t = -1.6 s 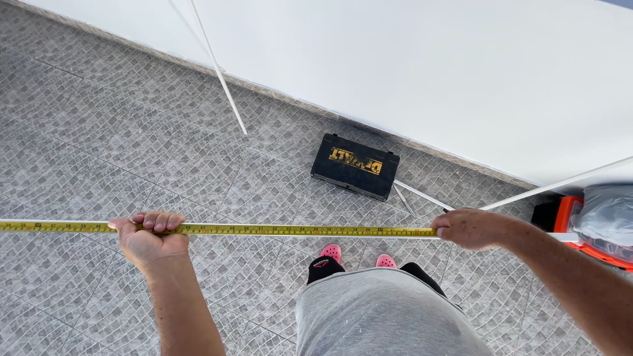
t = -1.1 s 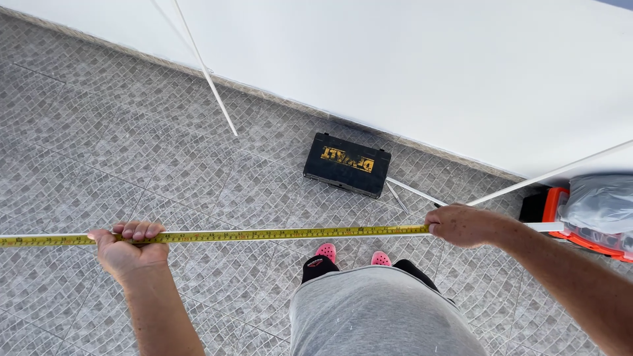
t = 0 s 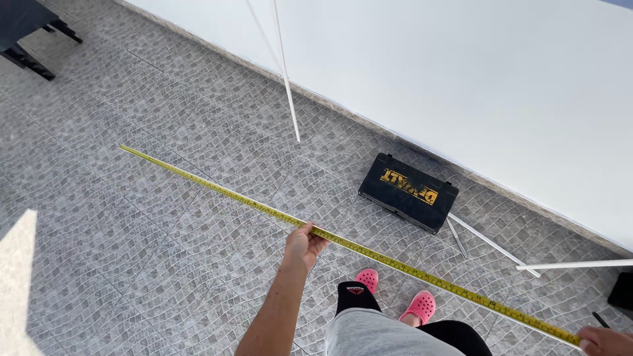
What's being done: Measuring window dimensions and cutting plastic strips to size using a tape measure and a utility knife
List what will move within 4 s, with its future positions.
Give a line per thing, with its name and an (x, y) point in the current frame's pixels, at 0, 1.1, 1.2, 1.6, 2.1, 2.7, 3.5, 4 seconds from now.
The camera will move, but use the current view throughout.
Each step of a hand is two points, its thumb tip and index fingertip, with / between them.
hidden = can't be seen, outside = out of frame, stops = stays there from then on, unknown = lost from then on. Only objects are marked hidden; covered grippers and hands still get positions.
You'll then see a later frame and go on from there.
red tape measure with yellow blade: (580, 342) (484, 229) (478, 225) (463, 219) (464, 217) (489, 235) (484, 234) (461, 222)
long white plastic strip: (346, 244) (363, 182) (365, 183) (380, 186) (398, 190) (415, 198) stops
left hand: (311, 221)/(315, 225) (352, 171)/(352, 173) (351, 172)/(352, 174) (352, 175)/(352, 178) (373, 179)/(370, 183) (445, 213)/(440, 214) stops
right hand: (592, 327)/(592, 337) (413, 220)/(415, 222) (481, 237)/(479, 241) (466, 220)/(463, 225) (467, 222)/(467, 225) (493, 237)/(488, 242) (486, 233)/(483, 236) (464, 216)/(465, 224)

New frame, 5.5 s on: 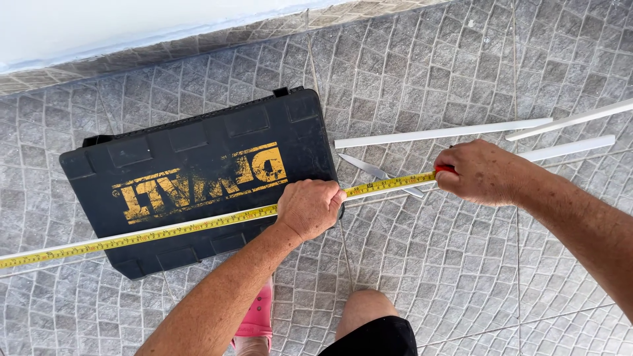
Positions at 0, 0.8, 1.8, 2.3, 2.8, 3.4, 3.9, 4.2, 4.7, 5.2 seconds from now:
red tape measure with yellow blade: (444, 173) (401, 184) (370, 172) stops
silver metal knife: (379, 174) (379, 174) (399, 178) (376, 224) (356, 180) stops
right hand: (441, 174)/(447, 182) (429, 185)/(429, 164) (410, 214)/(412, 209) (381, 253)/(366, 264) (367, 204)/(348, 220) stops

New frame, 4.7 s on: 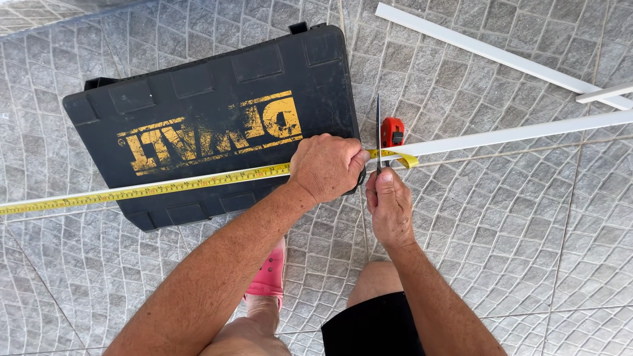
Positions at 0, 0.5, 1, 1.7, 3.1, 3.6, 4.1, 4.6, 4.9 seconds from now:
silver metal knife: (379, 142) (378, 144) (379, 145) (375, 152) (434, 175) (438, 187) (437, 179) (434, 181) (433, 182)
right hand: (388, 170)/(366, 187) (388, 170)/(367, 187) (387, 171)/(367, 188) (386, 177)/(367, 196) (390, 174)/(410, 174) (426, 198)/(432, 193) (438, 196)/(447, 177) (393, 173)/(426, 134) (378, 154)/(391, 126)

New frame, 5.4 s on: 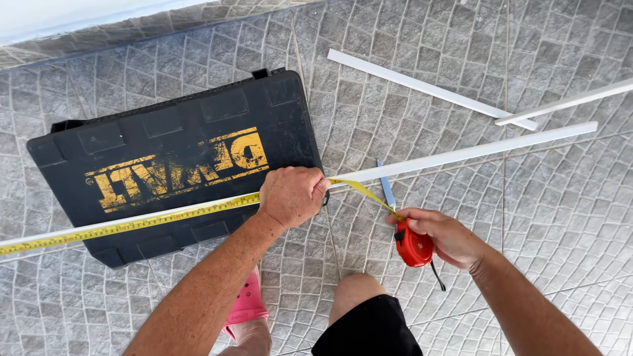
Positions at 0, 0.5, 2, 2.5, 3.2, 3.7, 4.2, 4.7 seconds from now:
red tape measure with yellow blade: (413, 243) (447, 217) (423, 154) (415, 158) (376, 172) (365, 176) (357, 168) (335, 221)
long white plastic strip: (245, 196) (243, 197) (240, 197) (239, 195) (238, 198) (214, 206) (174, 221) (207, 208)
left hand: (324, 181)/(315, 188) (322, 181)/(316, 189) (323, 180)/(310, 190) (323, 179)/(310, 191) (324, 181)/(319, 183) (300, 202)/(292, 190) (251, 200)/(248, 207) (227, 254)/(230, 256)
right hand: (408, 219)/(393, 216) (426, 221)/(421, 218) (415, 162)/(416, 169) (410, 164)/(411, 171) (368, 181)/(364, 183) (360, 182)/(364, 193) (370, 161)/(364, 156) (328, 230)/(328, 229)

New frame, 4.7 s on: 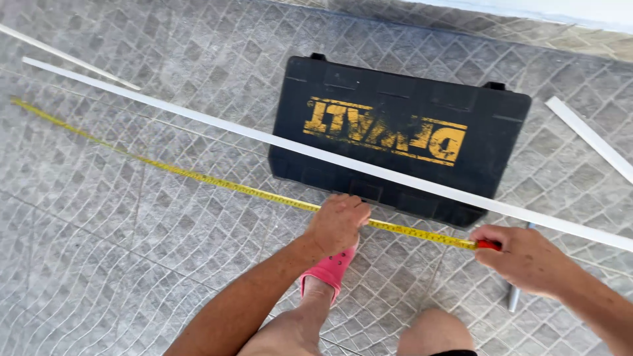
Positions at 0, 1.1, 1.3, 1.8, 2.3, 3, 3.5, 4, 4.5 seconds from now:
red tape measure with yellow blade: (488, 246) (432, 261) (476, 250) (475, 250) (463, 256) (456, 247) (506, 191) (523, 202) (499, 207)
left hand: (356, 220)/(360, 223) (395, 257)/(385, 264) (364, 247)/(356, 253) (363, 245)/(358, 252) (379, 246)/(370, 253) (379, 228)/(366, 235) (420, 169)/(396, 177) (415, 183)/(400, 186) (448, 198)/(430, 206)
right hand: (478, 250)/(469, 251) (422, 269)/(413, 266) (465, 261)/(456, 258) (463, 261)/(458, 254) (452, 265)/(445, 257) (446, 257)/(434, 249) (493, 197)/(476, 189) (510, 209)/(496, 210) (485, 215)/(470, 214)

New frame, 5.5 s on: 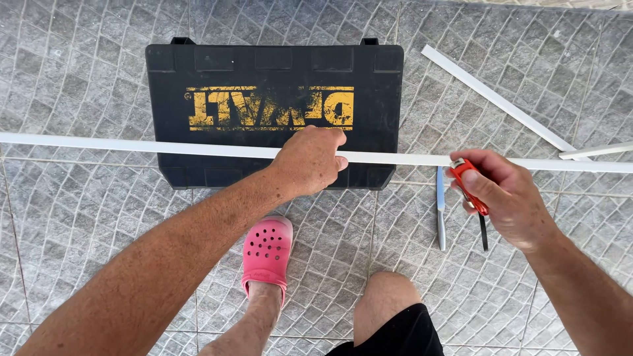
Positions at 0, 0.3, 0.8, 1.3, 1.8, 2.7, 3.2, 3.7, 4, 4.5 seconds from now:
red tape measure with yellow blade: (470, 185) (506, 213) (520, 221) stops
long white plastic strip: (316, 155) (328, 156) (345, 149) (347, 126) (354, 120) stops
silver metal knife: (440, 206) (440, 206) (440, 206) (447, 192) (458, 167) (433, 109) (436, 107) (435, 105) (433, 113) (431, 112)
left hand: (342, 162)/(327, 163) (358, 168)/(362, 156) (391, 146)/(390, 146) (400, 132)/(400, 119) (403, 127)/(403, 109) (405, 123)/(394, 111) stops
right hand: (465, 172)/(450, 161) (485, 211)/(507, 198) (462, 207)/(478, 204) (432, 218)/(440, 215) (430, 209)/(430, 190) (415, 145)/(392, 154) (416, 145)/(394, 153) (415, 143)/(394, 150) (414, 149)/(393, 158) (412, 148)/(392, 158)

